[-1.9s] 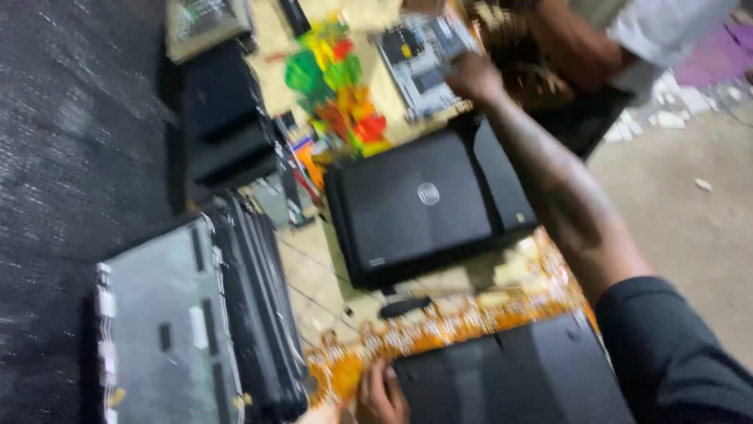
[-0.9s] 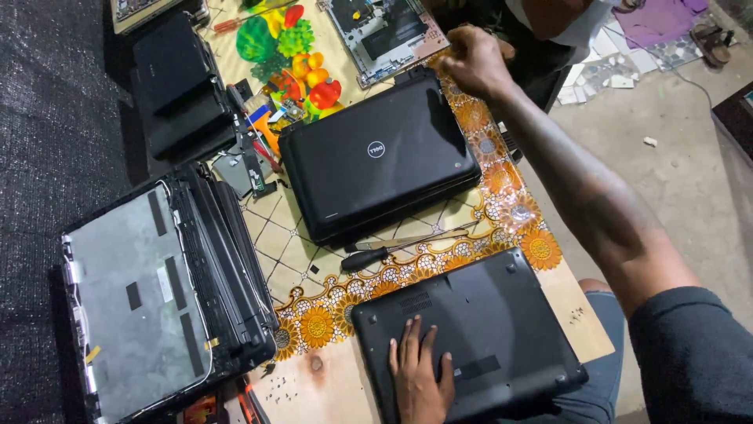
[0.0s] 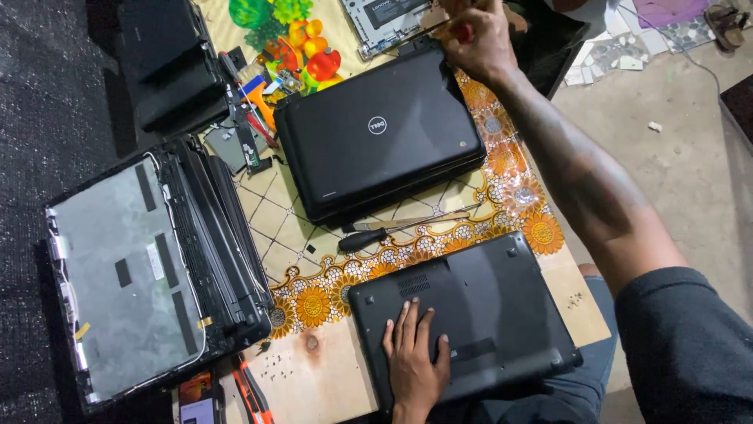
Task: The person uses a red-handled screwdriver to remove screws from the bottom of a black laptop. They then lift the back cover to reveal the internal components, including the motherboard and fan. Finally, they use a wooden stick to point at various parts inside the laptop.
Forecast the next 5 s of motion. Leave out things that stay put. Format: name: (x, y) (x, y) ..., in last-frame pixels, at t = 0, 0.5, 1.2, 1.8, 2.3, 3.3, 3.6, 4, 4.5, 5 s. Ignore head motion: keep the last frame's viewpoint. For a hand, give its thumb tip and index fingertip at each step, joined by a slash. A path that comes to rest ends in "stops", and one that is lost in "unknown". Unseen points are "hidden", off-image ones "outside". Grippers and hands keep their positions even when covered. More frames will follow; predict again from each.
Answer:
red-handled screwdriver: (459, 32) (523, 40) (463, 268) (454, 268) (443, 251) (436, 250) (431, 249) (435, 247) (590, 213) (568, 217)
left hand: (442, 334)/(433, 311) (440, 333)/(432, 313) (440, 292)/(440, 259) (439, 293)/(440, 261) (445, 272)/(433, 252) (437, 265)/(431, 256) (438, 266)/(433, 254) (427, 265)/(428, 250) (446, 271)/(453, 267) (446, 273)/(452, 269)
right hand: (451, 40)/(451, 31) (509, 44)/(519, 32) (462, 263)/(474, 238) (451, 261)/(447, 245) (446, 264)/(426, 274) (430, 268)/(434, 259) (433, 268)/(434, 263) (439, 265)/(433, 257) (560, 226)/(577, 206) (548, 227)/(558, 210)

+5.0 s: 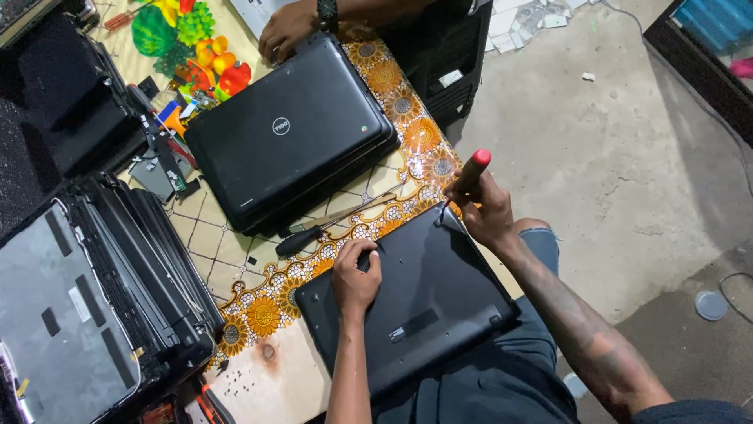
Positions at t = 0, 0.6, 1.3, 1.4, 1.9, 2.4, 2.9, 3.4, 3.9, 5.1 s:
red-handled screwdriver: (467, 179) (450, 182) (441, 181) (438, 179) (444, 185) (456, 180) (455, 181) (456, 181) (453, 186) (303, 253)
left hand: (373, 256)/(377, 251) (373, 256)/(377, 250) (459, 186)/(449, 168) (463, 179)/(440, 171) (462, 180)/(460, 169) (471, 185)/(465, 164) (468, 185)/(468, 164) (471, 185)/(459, 180) (393, 252)/(392, 241) (308, 312)/(290, 299)
right hand: (453, 193)/(456, 175) (441, 194)/(437, 181) (433, 205)/(432, 199) (431, 202)/(436, 196) (435, 202)/(432, 189) (441, 205)/(442, 204) (435, 208)/(443, 201) (438, 204)/(445, 199) (435, 202)/(445, 198) (297, 284)/(297, 276)

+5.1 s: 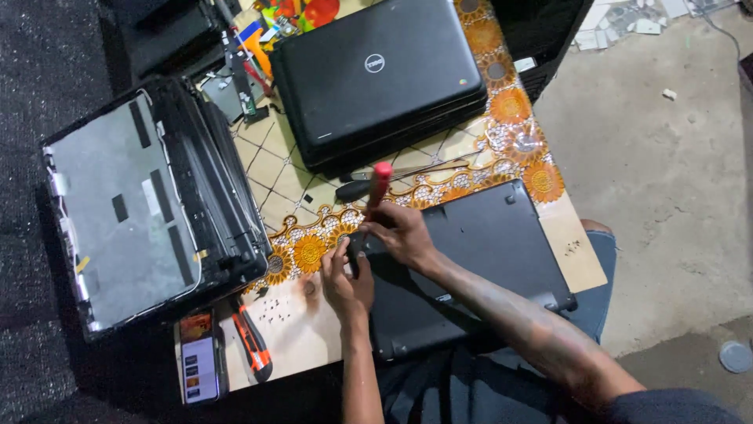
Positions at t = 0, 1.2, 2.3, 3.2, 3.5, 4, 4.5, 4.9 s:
red-handled screwdriver: (376, 193) (328, 223) (337, 262) (332, 266) (353, 261) (345, 265) (333, 275) (336, 270)
left hand: (359, 256)/(345, 240) (331, 257)/(307, 234) (337, 272)/(333, 245) (351, 263)/(324, 266) (344, 276)/(328, 256) (355, 274)/(338, 265) (342, 274)/(328, 271) (342, 275)/(331, 275)
right hand: (363, 223)/(365, 215) (344, 242)/(346, 240) (357, 274)/(354, 277) (345, 278)/(352, 276) (358, 276)/(360, 274) (352, 276)/(357, 279) (344, 279)/(348, 282) (344, 281)/(350, 278)

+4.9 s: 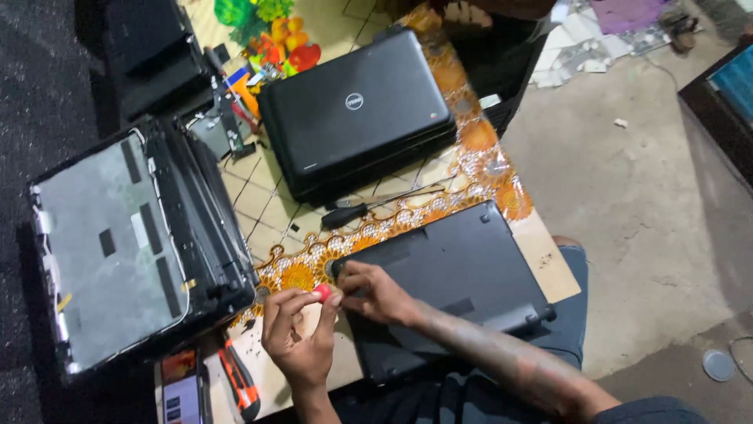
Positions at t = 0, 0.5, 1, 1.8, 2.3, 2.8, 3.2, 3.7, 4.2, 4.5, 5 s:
red-handled screwdriver: (326, 293) (330, 297) (334, 295) (333, 299) (336, 297) (330, 294) (319, 315) (317, 310) (331, 355) (334, 362) (338, 368)
left hand: (332, 296)/(321, 296) (345, 302)/(325, 290) (343, 297)/(333, 291) (335, 311)/(332, 302) (330, 308)/(331, 291) (328, 308)/(329, 295) (328, 307)/(325, 289) (325, 320)/(306, 294) (343, 357)/(321, 334) (346, 363)/(326, 342) (353, 369)/(332, 351)
right hand: (334, 305)/(339, 303) (338, 301)/(341, 297) (343, 298)/(343, 300) (351, 300)/(341, 301) (345, 302)/(341, 299) (344, 301)/(343, 298) (340, 307)/(330, 303) (337, 315)/(329, 314) (354, 374)/(362, 370) (358, 372)/(353, 373) (361, 372)/(363, 374)

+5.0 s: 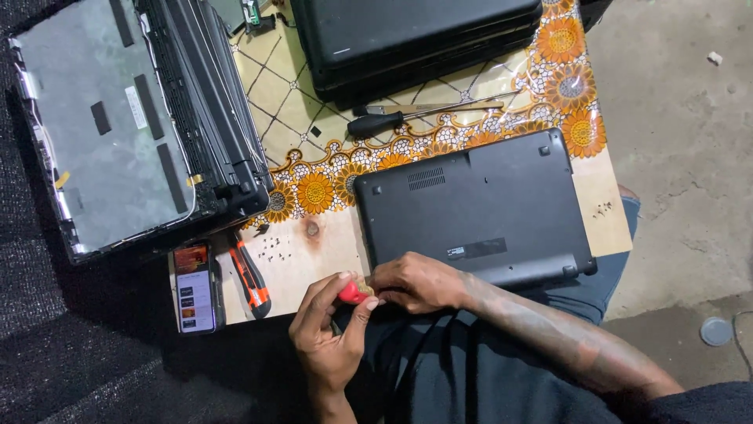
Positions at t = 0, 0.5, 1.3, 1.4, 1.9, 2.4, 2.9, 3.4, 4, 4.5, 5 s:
red-handled screwdriver: (355, 291) (366, 314) (352, 335) (359, 323) (357, 322) (370, 325) (371, 312) (376, 320) (363, 321) (360, 329) (372, 329)
left hand: (373, 297)/(352, 276) (372, 325)/(360, 305) (388, 325)/(346, 345) (386, 332)/(340, 329) (378, 322)/(351, 343) (383, 336)/(362, 329) (387, 321)/(345, 301) (389, 329)/(367, 304) (376, 330)/(352, 302) (387, 329)/(358, 295) (393, 330)/(370, 302)
right hand: (377, 297)/(380, 299) (390, 303)/(393, 304) (383, 316)/(371, 314) (390, 314)/(383, 313) (374, 320)/(374, 321) (381, 317)/(377, 318) (392, 311)/(390, 308) (387, 308)/(362, 299) (387, 313)/(360, 300) (383, 310)/(385, 310) (383, 313)/(367, 302)

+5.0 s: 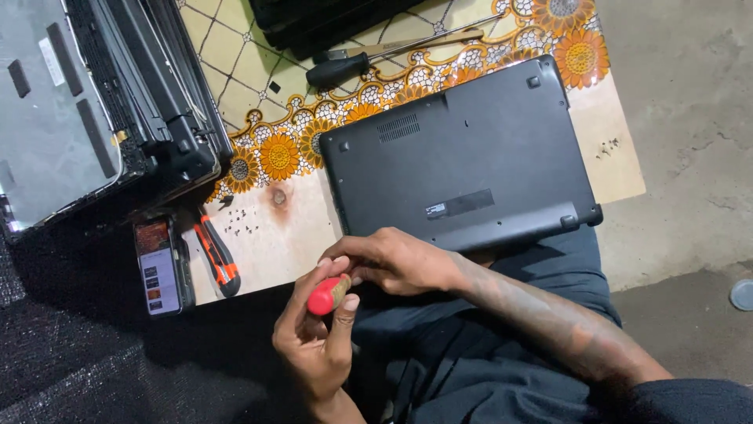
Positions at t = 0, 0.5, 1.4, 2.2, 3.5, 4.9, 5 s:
red-handled screwdriver: (331, 293) (322, 293) (334, 279) (353, 191) outside outside outside
black laptop with vented bottom cover: (456, 163) (456, 163) (456, 163) (456, 163) (445, 187) (455, 187) (456, 187)
left hand: (352, 292)/(324, 262) (343, 298)/(314, 264) (351, 287)/(324, 266) (356, 272)/(352, 265) (365, 265)/(352, 256) stops
right hand: (345, 276)/(327, 265) (348, 276)/(351, 282) (352, 274)/(345, 278) (357, 248)/(351, 229) outside outside outside

